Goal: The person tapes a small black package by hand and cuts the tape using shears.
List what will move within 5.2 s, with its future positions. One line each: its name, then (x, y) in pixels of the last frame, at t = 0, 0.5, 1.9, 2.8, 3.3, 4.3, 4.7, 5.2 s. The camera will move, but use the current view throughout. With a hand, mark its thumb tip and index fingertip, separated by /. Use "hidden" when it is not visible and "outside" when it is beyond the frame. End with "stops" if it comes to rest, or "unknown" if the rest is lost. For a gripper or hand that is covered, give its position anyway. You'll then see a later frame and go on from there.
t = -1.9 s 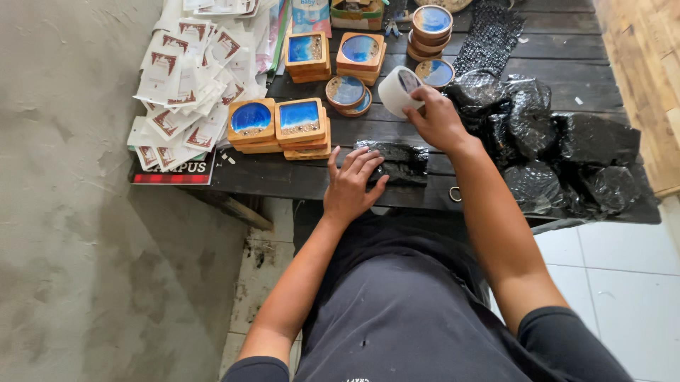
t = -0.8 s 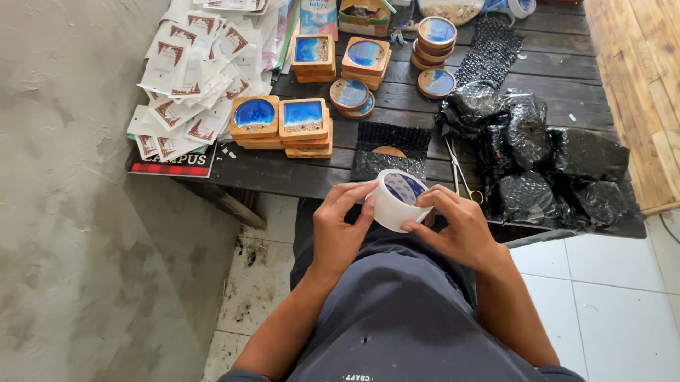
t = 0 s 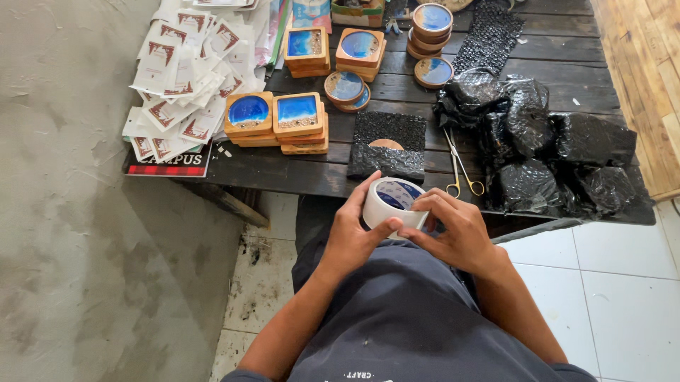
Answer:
roll of clear tape: (395, 207) (397, 217) (402, 227) (383, 212) (387, 215) (400, 217) (397, 216) (402, 221)
left hand: (403, 227)/(378, 174) (364, 210)/(388, 193) (374, 211)/(407, 191) (382, 246)/(363, 185) (381, 246)/(369, 186) (372, 192)/(424, 205) (368, 194)/(420, 206) (375, 202)/(400, 203)
right hand: (402, 230)/(413, 214) (424, 226)/(414, 212) (416, 234)/(422, 228) (420, 216)/(420, 199) (421, 227)/(417, 185) (410, 235)/(421, 216) (409, 230)/(424, 224) (407, 235)/(419, 232)

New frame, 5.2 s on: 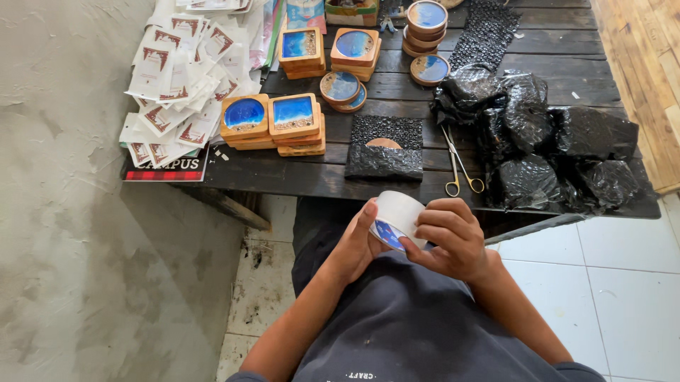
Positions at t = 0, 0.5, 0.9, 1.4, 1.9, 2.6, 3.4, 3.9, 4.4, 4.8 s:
roll of clear tape: (397, 221) (386, 213) (400, 216) (384, 211) (391, 219) (372, 202) (377, 214) stops
left hand: (370, 202)/(396, 202) (352, 198)/(396, 197) (358, 198)/(385, 191) (347, 192)/(392, 187) (363, 199)/(390, 193) (398, 235)/(346, 204) (410, 240)/(354, 224) stops
right hand: (401, 235)/(414, 232) (398, 236)/(412, 233) (402, 235)/(411, 223) (398, 238)/(415, 224) (394, 242)/(398, 230) (408, 213)/(409, 196) (419, 214)/(414, 198) (416, 216)/(412, 195) stops

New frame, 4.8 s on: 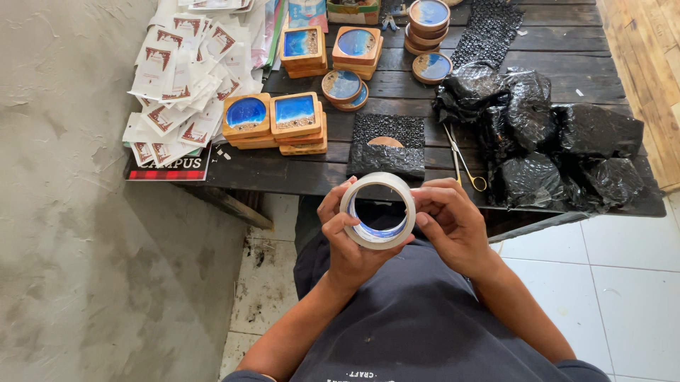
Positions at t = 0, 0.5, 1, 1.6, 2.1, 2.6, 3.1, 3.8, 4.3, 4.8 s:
roll of clear tape: (379, 210) (383, 211) (385, 212) (385, 215) (382, 213) (391, 215) (387, 208) (398, 207) (406, 227) (407, 241)
left hand: (412, 235)/(354, 224) (414, 239)/(356, 224) (415, 243)/(358, 223) (417, 246)/(357, 224) (413, 247)/(353, 224) (411, 251)/(359, 224) (410, 241)/(358, 219) (410, 233)/(375, 193) (404, 225)/(399, 221) (403, 222)/(398, 219)
right hand: (420, 213)/(415, 190) (421, 206)/(416, 195) (431, 210)/(450, 194) (427, 206)/(425, 206) (422, 211)/(423, 200) (438, 213)/(428, 218) (437, 213)/(430, 210) (427, 212)/(434, 211) (416, 223)/(417, 220) (399, 257)/(404, 207)

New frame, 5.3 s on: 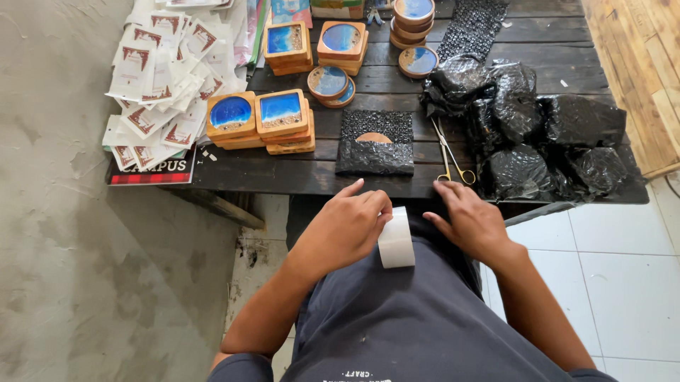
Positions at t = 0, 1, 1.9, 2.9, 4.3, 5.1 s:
gold-handled steel shears: (446, 152) (443, 168) (443, 173) (450, 182) (441, 224) (428, 226)
right hand: (431, 216)/(436, 183) (444, 212)/(452, 194) (444, 211)/(455, 190) (446, 214)/(458, 191) (490, 245)/(491, 215) (487, 241)/(480, 214)

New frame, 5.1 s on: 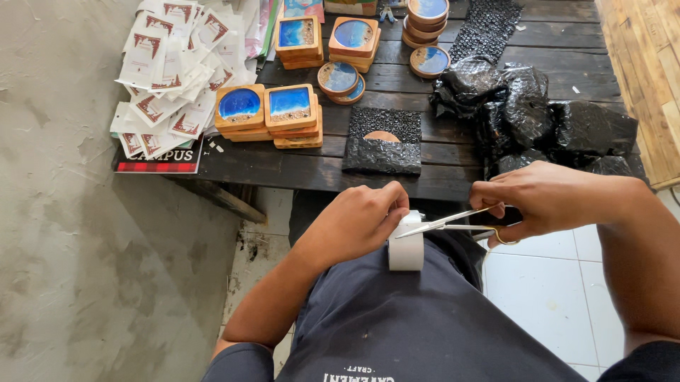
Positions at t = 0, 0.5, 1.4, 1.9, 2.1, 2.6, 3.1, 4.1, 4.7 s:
roll of clear tape: (406, 242) (400, 239) (328, 188) (320, 166) (306, 176) (285, 165) stops
gold-handled steel shears: (448, 223) (471, 148) (438, 152) (430, 146) (448, 148) stops
cut piece of clear tape: hidden (399, 165) (314, 143) hidden hidden hidden hidden (363, 124) hidden
left hand: (400, 212)/(397, 213) (401, 223)/(394, 176) (352, 198)/(301, 147) (344, 170)/(296, 140) (327, 184)/(276, 158) (310, 175)/(269, 162) (394, 174)/(357, 133) (381, 162)/(360, 130) (380, 163)/(366, 136)
right hand: (495, 244)/(490, 216) (478, 184)/(486, 154) (448, 181)/(449, 167) (449, 166)/(453, 161) (428, 167)/(428, 154) (410, 152)/(410, 144) (384, 123)/(389, 104) (394, 162)/(390, 158) (375, 135)/(370, 119)

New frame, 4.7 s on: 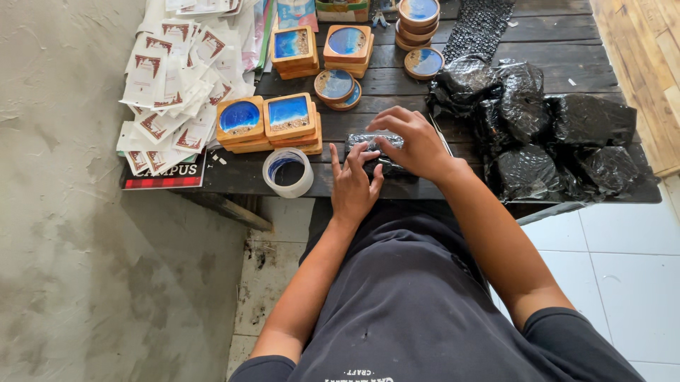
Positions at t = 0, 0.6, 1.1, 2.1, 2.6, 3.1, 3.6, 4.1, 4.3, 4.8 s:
cut piece of clear tape: hidden hidden (385, 116) (397, 118) (429, 102) (431, 102) (442, 99) (439, 98) (396, 115) (416, 113)
left hand: (381, 167)/(364, 141) (378, 166)/(356, 137) (370, 162)/(357, 127) (369, 163)/(380, 143) (362, 161)/(367, 145) (356, 164)/(362, 140) (364, 165)/(360, 157) (364, 168)/(378, 159) (365, 168)/(377, 159) (364, 164)/(364, 159)
right hand: (374, 141)/(367, 125) (384, 140)/(386, 137) (388, 160)/(396, 122) (388, 158)/(397, 125) (394, 162)/(430, 113) (395, 164)/(436, 114) (396, 165)/(446, 110) (408, 163)/(444, 110) (397, 162)/(402, 124) (388, 170)/(410, 127)

